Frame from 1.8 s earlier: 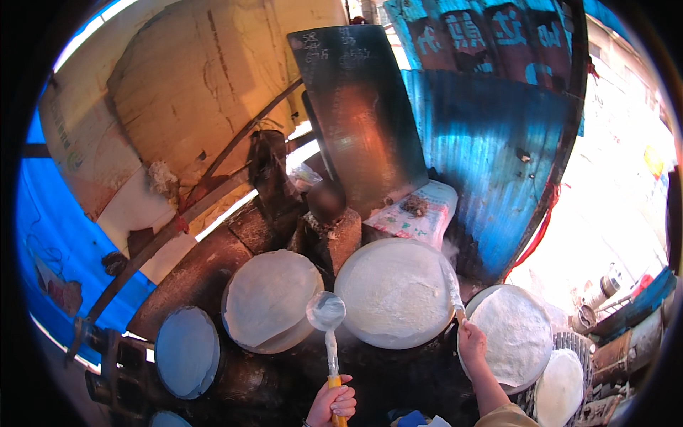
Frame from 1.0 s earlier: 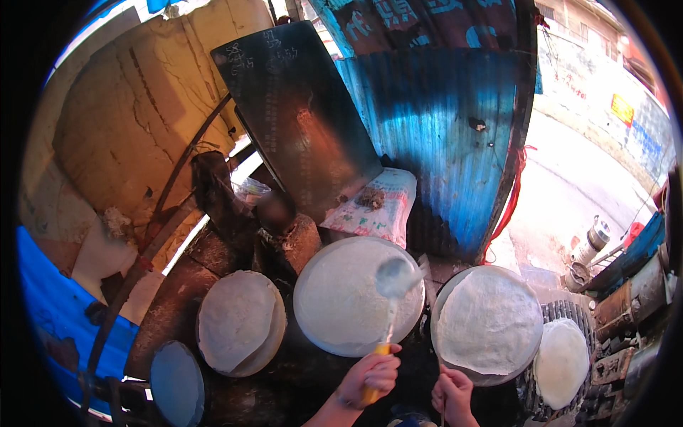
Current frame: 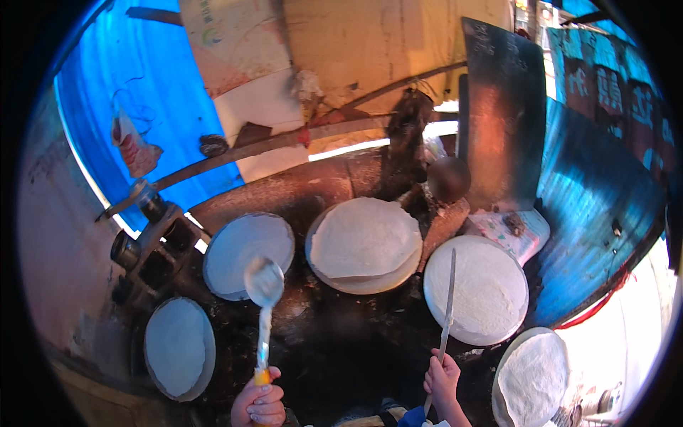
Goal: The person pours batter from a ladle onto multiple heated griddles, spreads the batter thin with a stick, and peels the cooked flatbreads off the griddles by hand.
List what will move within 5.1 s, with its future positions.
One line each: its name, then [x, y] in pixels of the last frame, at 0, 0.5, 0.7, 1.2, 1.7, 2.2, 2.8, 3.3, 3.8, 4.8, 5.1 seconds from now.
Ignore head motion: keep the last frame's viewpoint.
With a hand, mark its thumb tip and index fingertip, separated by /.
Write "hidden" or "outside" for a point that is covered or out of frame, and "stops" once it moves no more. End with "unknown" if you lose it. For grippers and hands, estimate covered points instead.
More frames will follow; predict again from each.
metal ladle with yellow handle: [265, 326] [246, 356] [246, 345] [291, 328] [391, 342] [480, 358] [335, 412] outside outside outside outside
long flat spreading stick: [446, 326] [421, 270] [408, 243] [503, 288] hidden outside [580, 351] [413, 334] [400, 319] [335, 395] outside
thin round flatbread: [365, 238] [365, 238] [360, 236] [443, 283] outside outside hidden hidden hidden hidden hidden
left hand: [264, 384]/[273, 373] [260, 394]/[266, 384] [262, 384]/[267, 373] [299, 371]/[305, 358] [374, 377]/[387, 371] [455, 387]/[473, 383] outside outside outside outside outside
right hand: [434, 357]/[432, 356] [406, 264]/[409, 269] [394, 248]/[410, 234] [479, 303]/[479, 308] unknown

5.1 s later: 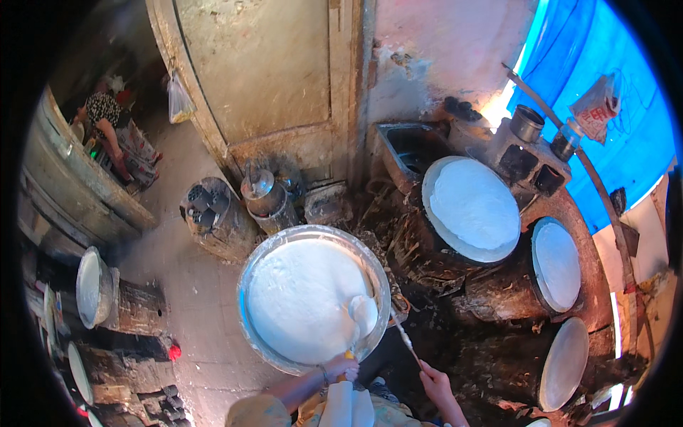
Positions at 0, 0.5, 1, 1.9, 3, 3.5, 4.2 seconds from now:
metal ladle with yellow handle: [355, 335] [349, 284] [287, 261] [543, 402] [576, 331] [577, 312] [581, 298]
long flat spreading stick: [407, 342] [393, 303] [382, 276] [529, 419] [555, 375] [565, 379] [569, 382]
left hand: [358, 364]/[360, 363] [348, 351]/[353, 341] [277, 326]/[284, 312] [553, 407]/[557, 400] [557, 341]/[563, 333] [556, 339]/[559, 324] [559, 337]/[562, 324]
right hand: [422, 374]/[421, 364] [416, 348]/[412, 332] [398, 318]/[399, 299] [520, 422]/[522, 422] [548, 382]/[547, 382] [556, 386]/[555, 386] [558, 397]/[557, 394]

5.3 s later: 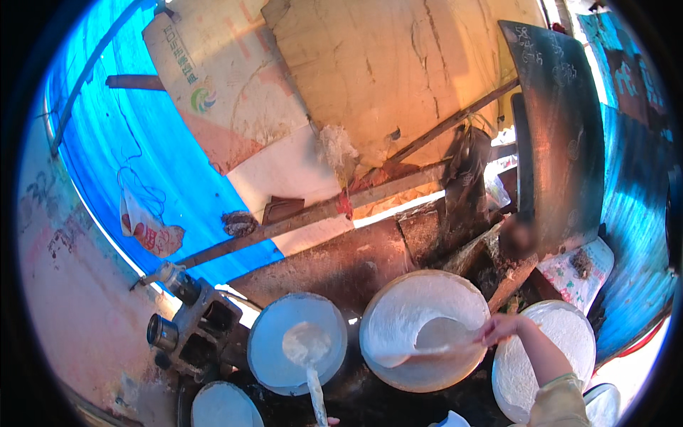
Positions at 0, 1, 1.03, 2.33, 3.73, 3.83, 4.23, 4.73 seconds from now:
metal ladle with yellow handle: [315, 388] [332, 401] [332, 402] outside outside outside outside [413, 366]
long flat spreading stick: [443, 349] [465, 319] [461, 317] [465, 388] [468, 375] [461, 379] [460, 378] [448, 385]
left hand: outside/[335, 418] outside/[347, 424] outside/[345, 425] outside outside outside outside [411, 412]/[417, 395]
right hand: [479, 344]/[472, 341] [488, 341]/[485, 335] [482, 342]/[479, 337] [453, 412]/[449, 415] [463, 381]/[459, 376] [454, 392]/[451, 390] [465, 393]/[464, 394] [467, 408]/[465, 407]

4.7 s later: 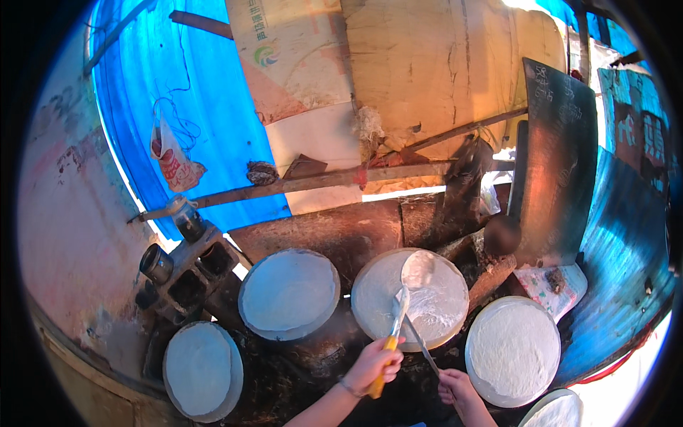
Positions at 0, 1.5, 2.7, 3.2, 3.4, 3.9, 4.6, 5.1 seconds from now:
metal ladle with yellow handle: [401, 313] [332, 333] [347, 414] outside outside outside outside outside
long flat spreading stick: [424, 350] [403, 330] [541, 396] [609, 394] hidden hidden outside outside
thin round flatbread: [555, 412] [555, 412] [555, 412] outside hidden hidden hidden hidden
left hand: [396, 357]/[402, 344] [328, 361]/[347, 359] outside outside outside outside outside outside
right hand: [440, 375]/[438, 374] [432, 351]/[429, 339] [522, 412]/[530, 418] outside unknown

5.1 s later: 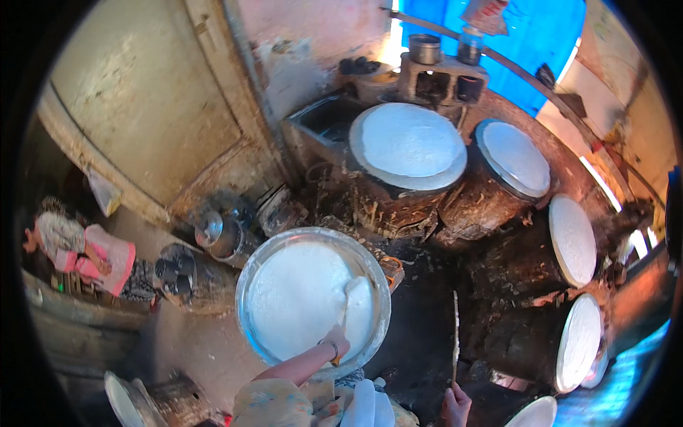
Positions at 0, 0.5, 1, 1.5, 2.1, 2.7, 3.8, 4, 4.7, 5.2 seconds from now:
metal ladle with yellow handle: [346, 312] [359, 329] [253, 284] [310, 279] outside outside [551, 408] [552, 415] [575, 389] [575, 397]
long flat spreading stick: [456, 352] [390, 343] [344, 282] [378, 300] outside outside outside outside outside outside
left hand: [346, 341]/[340, 335] [359, 359]/[362, 355] [286, 384]/[292, 364] [300, 339]/[309, 328] outside outside outside/[526, 419] outside/[528, 426] [543, 423]/[548, 412] outside/[549, 418]
right hand: [450, 391]/[451, 383] [410, 372]/[404, 362] [396, 355]/[392, 330] [396, 346]/[397, 328] outside outside outside outside outside outside

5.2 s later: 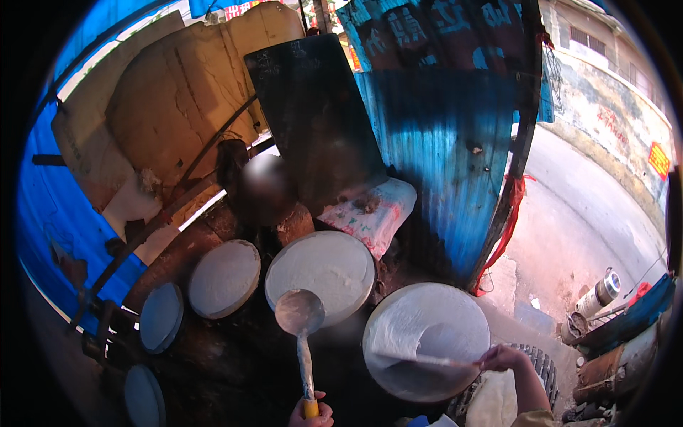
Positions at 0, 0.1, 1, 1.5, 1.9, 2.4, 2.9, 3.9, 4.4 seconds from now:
metal ladle with yellow handle: [305, 358] [315, 351] [331, 377] outside outside outside [302, 424] [364, 421] [348, 419]
long flat spreading stick: [438, 362] [447, 323] [457, 348] [365, 376] [423, 401] [436, 395] [442, 396] [429, 387] [455, 377]
left hand: [328, 414]/[324, 394] [333, 407]/[329, 386] [338, 424]/[337, 405] outside outside outside outside outside outside
right hand: [478, 364]/[474, 362] [470, 351]/[468, 348] [483, 377]/[480, 373] [361, 391]/[361, 385] [410, 415]/[408, 422] [424, 420]/[422, 421] outside/[449, 423] [430, 395]/[427, 394] [469, 398]/[466, 397]

